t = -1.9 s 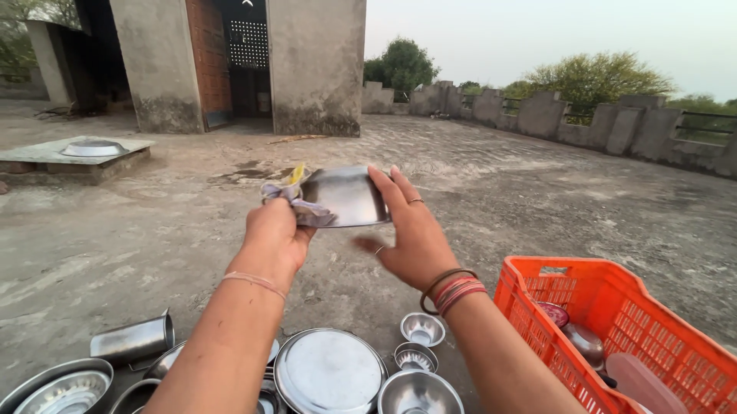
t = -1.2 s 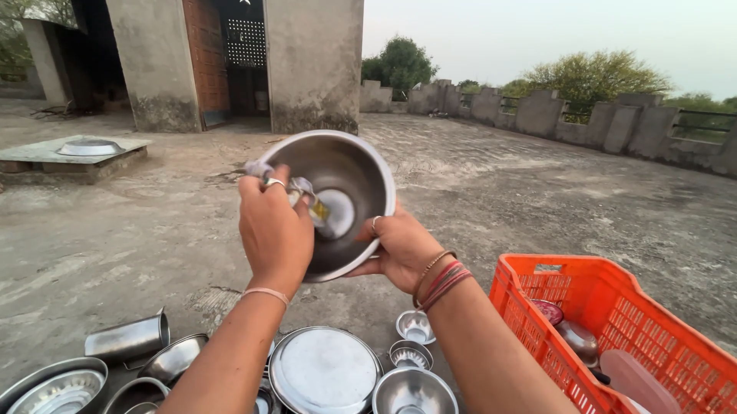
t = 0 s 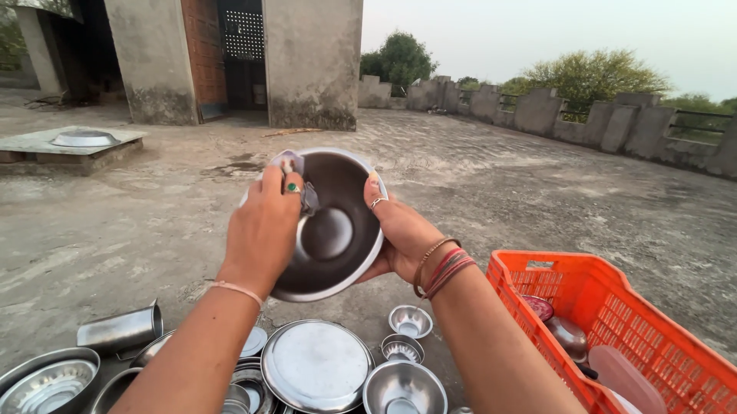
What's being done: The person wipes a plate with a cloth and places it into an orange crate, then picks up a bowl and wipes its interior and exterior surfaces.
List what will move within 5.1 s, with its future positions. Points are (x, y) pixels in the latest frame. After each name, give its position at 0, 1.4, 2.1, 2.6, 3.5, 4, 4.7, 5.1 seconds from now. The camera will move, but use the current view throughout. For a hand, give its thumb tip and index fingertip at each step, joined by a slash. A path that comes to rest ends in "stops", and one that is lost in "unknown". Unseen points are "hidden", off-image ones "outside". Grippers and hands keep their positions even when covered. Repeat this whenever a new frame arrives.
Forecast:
large steel bowl: (313, 224) (301, 219) (289, 239) (312, 216) (314, 215) (305, 238) (309, 214) (294, 237)
grey and yellow cloth: (295, 184) (309, 267) (288, 200) (339, 231) (336, 252) (273, 217) (345, 209) (290, 183)
left hand: (288, 205)/(292, 182) (327, 239)/(306, 249) (290, 216)/(298, 201) (343, 243)/(334, 216) (338, 248)/(347, 235) (301, 223)/(307, 223) (351, 217)/(351, 194) (298, 212)/(315, 192)
right hand: (371, 177)/(351, 193) (353, 174)/(342, 184) (331, 189)/(322, 196) (360, 178)/(349, 179) (365, 178)/(352, 184) (349, 184)/(339, 195) (357, 177)/(352, 180) (344, 186)/(336, 194)

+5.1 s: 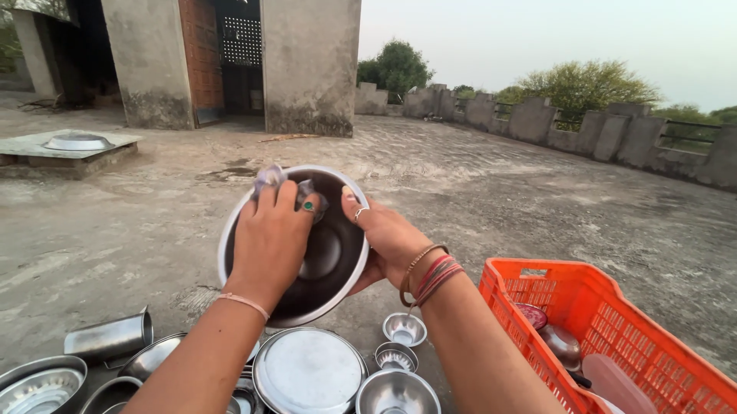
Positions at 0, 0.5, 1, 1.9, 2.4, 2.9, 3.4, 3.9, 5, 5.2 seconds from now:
large steel bowl: (295, 245) (310, 218) (286, 239) (301, 218) (275, 242) (289, 225) (313, 219) (285, 239) (289, 238) (276, 254)
grey and yellow cloth: (290, 191) (319, 270) (312, 176) (327, 246) (284, 178) (343, 213) (300, 265) (304, 200) (332, 211) (254, 180)
left hand: (298, 220)/(315, 200) (342, 252)/(328, 265) (327, 185)/(295, 169) (352, 236)/(338, 242) (288, 180)/(258, 172) (355, 200)/(346, 190) (314, 275)/(321, 252) (289, 210)/(285, 183) (342, 210)/(337, 191) (309, 197)/(307, 186)
right hand: (345, 195)/(336, 202) (361, 180)/(347, 187) (336, 185)/(326, 205) (359, 169)/(342, 177) (330, 184)/(316, 202) (358, 173)/(334, 195) (368, 180)/(362, 190) (342, 191)/(335, 202) (342, 185)/(329, 208) (319, 204)/(314, 216)

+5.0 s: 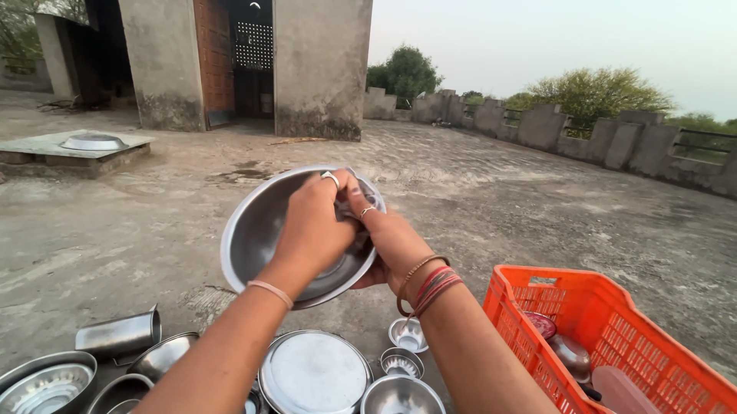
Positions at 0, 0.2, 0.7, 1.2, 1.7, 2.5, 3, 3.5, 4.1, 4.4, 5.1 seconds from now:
large steel bowl: (303, 237) (291, 253) (312, 228) (311, 219) (293, 246) (325, 207) (289, 247) (301, 233) (305, 237) (297, 240) (296, 240)
grey and yellow cloth: (347, 212) (271, 179) (223, 219) (340, 245) (336, 201) (357, 236) (311, 196) (352, 209) (317, 216) (332, 239) (316, 206)
left hand: (356, 211)/(351, 192) (324, 197)/(322, 187) (286, 228)/(278, 210) (352, 245)/(354, 222) (325, 206)/(335, 179) (350, 249)/(344, 228) (311, 181)/(285, 178) (365, 213)/(363, 204) (298, 208)/(302, 195) (357, 227)/(349, 202) (297, 213)/(299, 189)
right hand: (357, 187)/(343, 209) (334, 205)/(328, 216) (357, 189)/(346, 199) (368, 185)/(353, 197) (355, 194)/(339, 203) (389, 178)/(372, 179) (343, 201)/(330, 216) (376, 184)/(347, 209) (362, 187)/(354, 206) (357, 186)/(341, 211) (356, 187)/(341, 210)

